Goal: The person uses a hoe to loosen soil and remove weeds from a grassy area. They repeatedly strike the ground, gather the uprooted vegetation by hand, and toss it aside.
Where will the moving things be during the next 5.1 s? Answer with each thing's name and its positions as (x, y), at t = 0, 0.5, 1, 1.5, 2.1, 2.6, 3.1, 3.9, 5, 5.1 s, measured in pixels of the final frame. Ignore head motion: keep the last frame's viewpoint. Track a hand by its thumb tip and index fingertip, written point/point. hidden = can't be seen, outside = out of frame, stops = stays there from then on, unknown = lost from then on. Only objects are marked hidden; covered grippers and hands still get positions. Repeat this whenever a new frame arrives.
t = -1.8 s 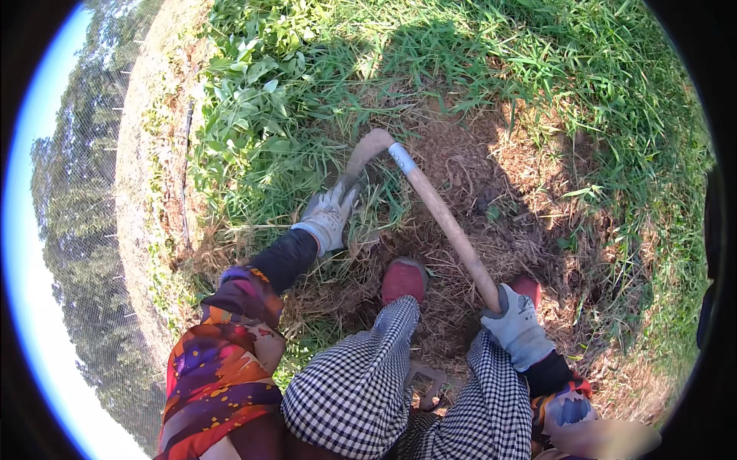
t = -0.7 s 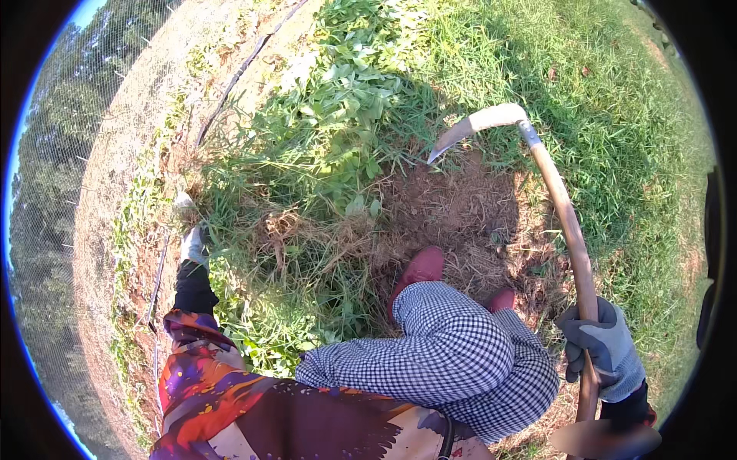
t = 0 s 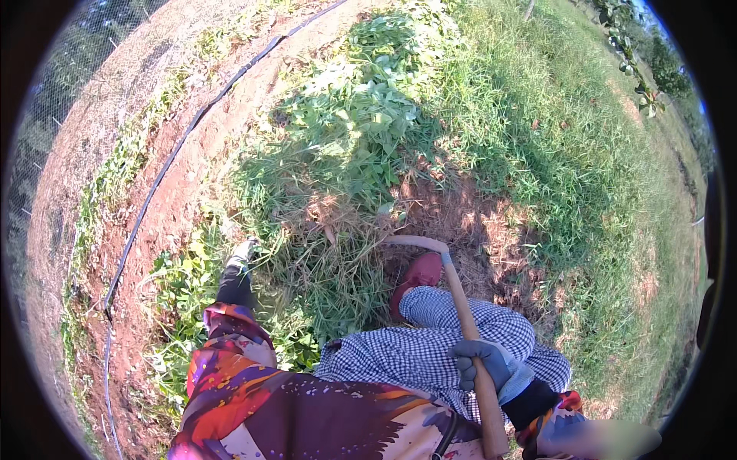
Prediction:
wooden-handled sickle hoe: (458, 299) (459, 314) (571, 318) outside outside (533, 451) outside hidden (559, 372) (559, 367)
large bundle of uprooted grass and weeds: (320, 230) (338, 221) (513, 106) (641, 347) outside outside outside outside outside hidden
left hand: (254, 235)/(257, 237) (283, 238)/(285, 234) (466, 118)/(469, 121) (618, 374)/(612, 366) (516, 410)/(525, 402) (555, 384)/(559, 382) (553, 372)/(558, 365) (587, 381)/(591, 366) (380, 272)/(371, 262) (413, 254)/(405, 246)
right hand: (460, 348)/(453, 354) (472, 388)/(466, 399) (536, 395)/(528, 397) outside outside outside outside outside (537, 402)/(537, 406) (535, 400)/(536, 402)

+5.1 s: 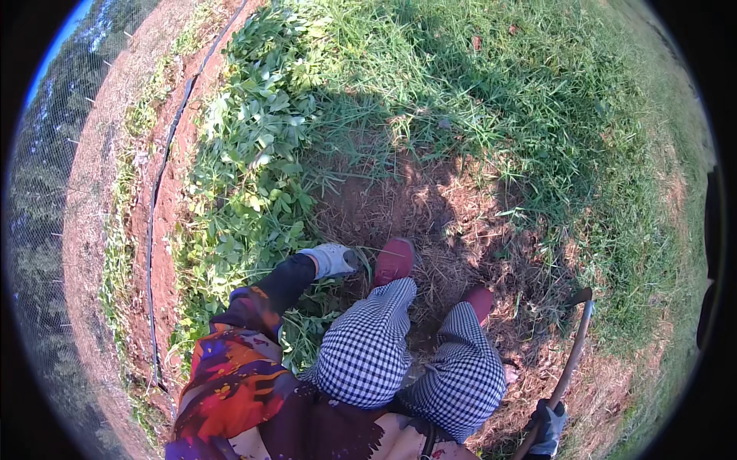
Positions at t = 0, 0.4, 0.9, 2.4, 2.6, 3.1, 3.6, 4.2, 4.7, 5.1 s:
wooden-handled sickle hoe: (573, 356) (574, 356) (575, 351) (585, 337) (593, 330) (571, 296) (567, 296) (563, 298) (555, 307) (557, 308)
left hand: (355, 272)/(349, 262) (352, 191)/(353, 170) (294, 187)/(290, 175) (304, 181)/(291, 180) (296, 167)/(282, 172) (304, 183)/(296, 177) (297, 174)/(290, 175) (314, 190)/(290, 185) (294, 180)/(298, 186) (291, 193)/(287, 195)
right hand: (543, 404)/(547, 403) (539, 414)/(544, 409) (546, 400)/(552, 396) (569, 388)/(572, 383) (581, 387)/(585, 381) (567, 356)/(568, 350) (568, 359)/(569, 351) (567, 360)/(568, 353) (549, 369)/(553, 360) (552, 373)/(555, 363)

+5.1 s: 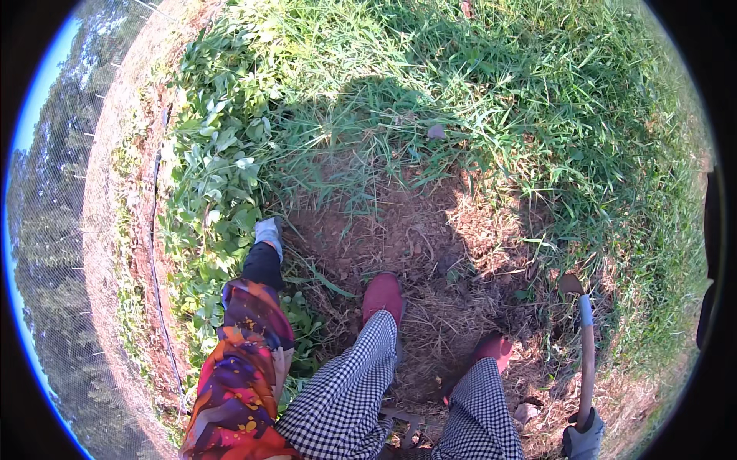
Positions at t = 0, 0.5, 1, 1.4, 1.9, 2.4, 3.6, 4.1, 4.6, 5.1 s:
wooden-handled sickle hoe: (588, 351) (610, 344) (438, 234) (391, 216) (379, 194) (365, 208) (345, 222) (342, 234) (311, 253) (320, 258)
left hand: (281, 223)/(277, 225) (286, 225)/(278, 225) (279, 227)/(279, 234) (272, 221)/(283, 224) (340, 224)/(329, 190) (375, 224)/(379, 214) (345, 223)/(350, 211) (346, 235)/(341, 226) (324, 284)/(351, 277) (327, 291)/(340, 295)
right hand: (572, 428)/(577, 417) (562, 437)/(567, 425) (480, 341)/(490, 323) (462, 341)/(475, 327) (428, 319)/(441, 309) (396, 326)/(408, 317) (367, 316)/(385, 308) (373, 336)/(375, 332) (322, 333)/(333, 331) (318, 339)/(334, 332)

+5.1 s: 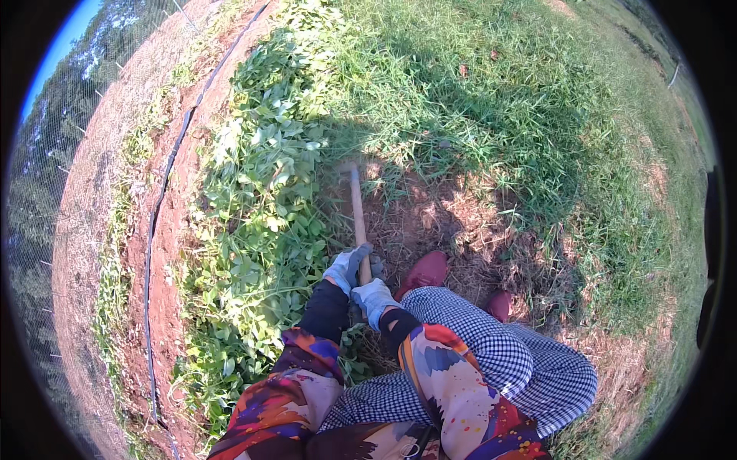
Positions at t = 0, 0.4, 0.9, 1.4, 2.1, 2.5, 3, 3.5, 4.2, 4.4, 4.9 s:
wooden-handled sickle hoe: (359, 219) (354, 222) (347, 228) (364, 222) (380, 257) (462, 186) (512, 196) (518, 197) (527, 217) (526, 228) (521, 226)
small clump of long grass with roots: hidden hidden hidden hidden hidden hidden (311, 195) (297, 204) (382, 187) (357, 184) (479, 189)
left hand: (364, 244)/(370, 252) (357, 249)/(361, 263) (346, 249)/(349, 261) (364, 247)/(368, 258) (389, 264)/(394, 276) (345, 234)/(344, 234) (336, 200)/(297, 199) (309, 216)/(307, 219) (370, 190)/(378, 187) (375, 209)/(366, 202) (470, 223)/(463, 202)
right hand: (350, 289)/(361, 288) (338, 300)/(348, 288) (327, 299)/(338, 295) (358, 299)/(365, 292) (382, 332)/(392, 328) (539, 295)/(548, 274) (580, 312)/(585, 298) (589, 299)/(593, 294) (571, 323)/(577, 317) (563, 340)/(568, 330) (541, 326)/(545, 321)

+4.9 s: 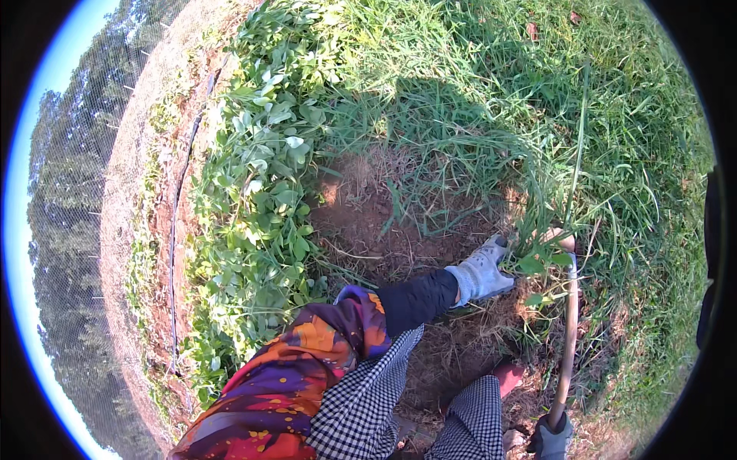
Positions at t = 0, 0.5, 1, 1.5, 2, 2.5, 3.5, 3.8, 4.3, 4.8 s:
wooden-handled sickle hoe: (572, 305) (569, 311) (558, 316) (578, 317) (578, 317) (578, 317) (563, 323) (574, 326) (584, 317) hidden
small clump of long grass with roots: (536, 230) (324, 206) (292, 240) (434, 205) (557, 283) hidden hidden hidden hidden hidden
left hand: (507, 278)/(509, 240) (342, 234)/(308, 219) (277, 249)/(283, 251) (413, 219)/(416, 228) (504, 351)/(533, 298) (377, 213)/(377, 203) (300, 280)/(308, 278) (300, 271)/(310, 270) (316, 270)/(324, 242) (362, 255)/(372, 232)
right hand: (540, 421)/(548, 415) (540, 417)/(546, 414) (521, 417)/(525, 417) (544, 317)/(548, 295) (546, 323)/(554, 309) unknown

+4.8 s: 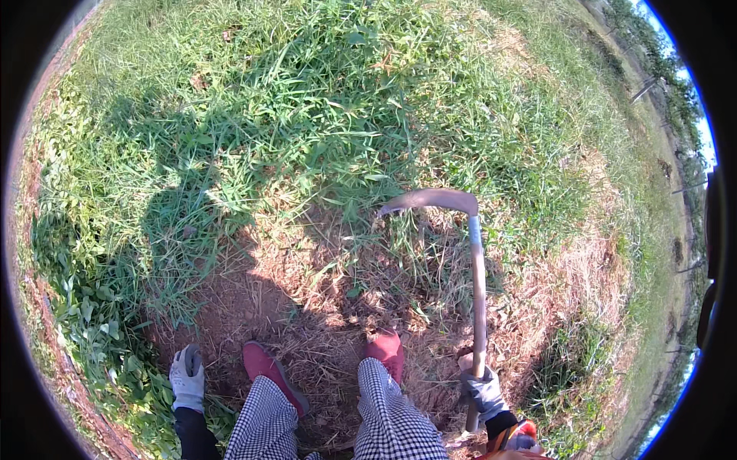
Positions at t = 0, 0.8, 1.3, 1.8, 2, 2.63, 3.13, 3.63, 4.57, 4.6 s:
wooden-handled sickle hoe: (478, 276) (563, 343) (608, 429) hidden (608, 433) (579, 367) (578, 344) (601, 365) (579, 355) (573, 356)
left hand: (200, 367)/(190, 347) (176, 389)/(170, 374) outside outside (478, 448)/(500, 434) (449, 444)/(486, 437) (451, 442)/(480, 430) (473, 439)/(489, 427) (462, 435)/(476, 421) (460, 433)/(473, 420)
right hand: (464, 375)/(467, 372) (473, 384)/(474, 380) (537, 392)/(545, 388) (538, 429)/(539, 429) (519, 398)/(518, 398) (484, 361)/(486, 361) (488, 335)/(489, 339) (505, 340)/(504, 346) (476, 353)/(476, 357) (471, 352)/(471, 355)

